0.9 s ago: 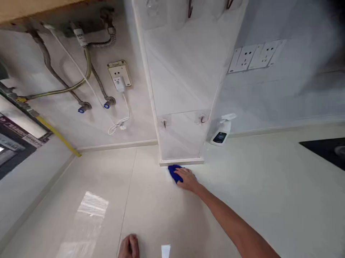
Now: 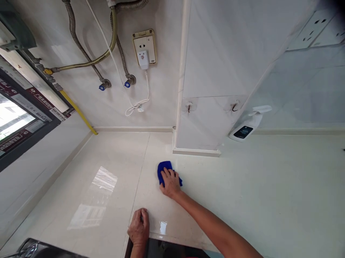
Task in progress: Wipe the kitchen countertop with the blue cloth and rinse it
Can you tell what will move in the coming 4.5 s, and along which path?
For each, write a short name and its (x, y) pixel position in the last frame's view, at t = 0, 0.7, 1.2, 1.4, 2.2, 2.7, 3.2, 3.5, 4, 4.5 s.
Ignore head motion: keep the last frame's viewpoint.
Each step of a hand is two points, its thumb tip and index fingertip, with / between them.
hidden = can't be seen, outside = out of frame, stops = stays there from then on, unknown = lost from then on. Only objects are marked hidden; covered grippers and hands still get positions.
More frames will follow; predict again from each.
blue cloth: (167, 173) (152, 204) (161, 199) (164, 176) (175, 190) (174, 191) (169, 202) (168, 207) (169, 211) (149, 208)
left hand: (142, 212)/(145, 211) (143, 204)/(142, 202) (147, 189)/(147, 193) (144, 176)/(142, 178) (159, 180)/(157, 177) (160, 183)/(160, 181) (158, 232)/(168, 231) (159, 227)/(164, 225) (154, 191)/(153, 188) (122, 206)/(125, 206)
right hand: (161, 185)/(161, 172) (156, 227)/(149, 206) (173, 206)/(169, 199) (185, 183)/(177, 176) (187, 183)/(184, 176) (189, 186)/(184, 182) (190, 187)/(190, 195) (183, 195)/(183, 189) (188, 193)/(185, 192) (171, 184)/(169, 187)

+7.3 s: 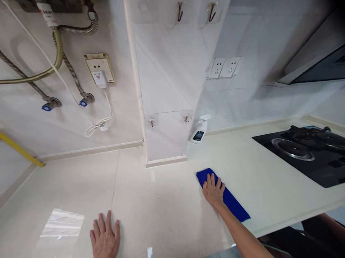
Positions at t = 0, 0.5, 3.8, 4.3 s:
blue cloth: (222, 194) (151, 187) (183, 208) (178, 220)
left hand: (115, 223)/(108, 213) (114, 224)/(108, 215) (113, 223)/(105, 214) outside/(56, 257)
right hand: (207, 182)/(209, 175) (136, 189)/(136, 177) (168, 206)/(164, 192) (171, 227)/(163, 213)

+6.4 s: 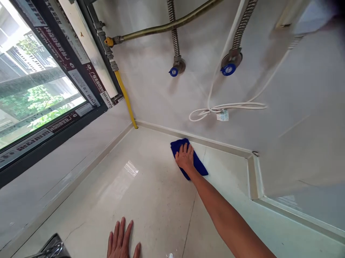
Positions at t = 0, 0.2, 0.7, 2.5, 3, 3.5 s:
blue cloth: (188, 158) (158, 168) (157, 241) (118, 187) (105, 244) outside
left hand: (135, 243)/(131, 222) (135, 244)/(129, 222) (124, 243)/(114, 226) unknown
right hand: (177, 153)/(182, 146) (147, 168)/(148, 157) outside/(132, 238) (106, 190)/(107, 178) outside/(74, 257) outside

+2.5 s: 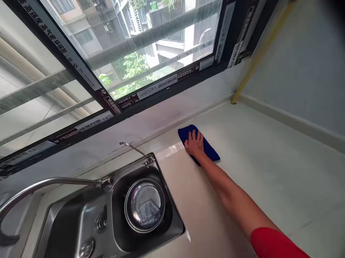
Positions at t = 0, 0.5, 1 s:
blue cloth: (198, 145) (185, 175) (198, 215)
right hand: (187, 141)/(190, 132) (171, 177)/(165, 168) (187, 226)/(182, 208)

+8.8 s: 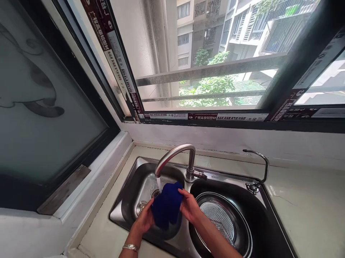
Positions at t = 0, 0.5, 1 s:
blue cloth: (167, 205) (164, 205) (160, 197)
left hand: (154, 199)/(159, 203) (149, 195)/(148, 193) (148, 193)/(144, 190)
right hand: (178, 190)/(176, 191) (176, 192)/(177, 188) (171, 184)/(172, 182)

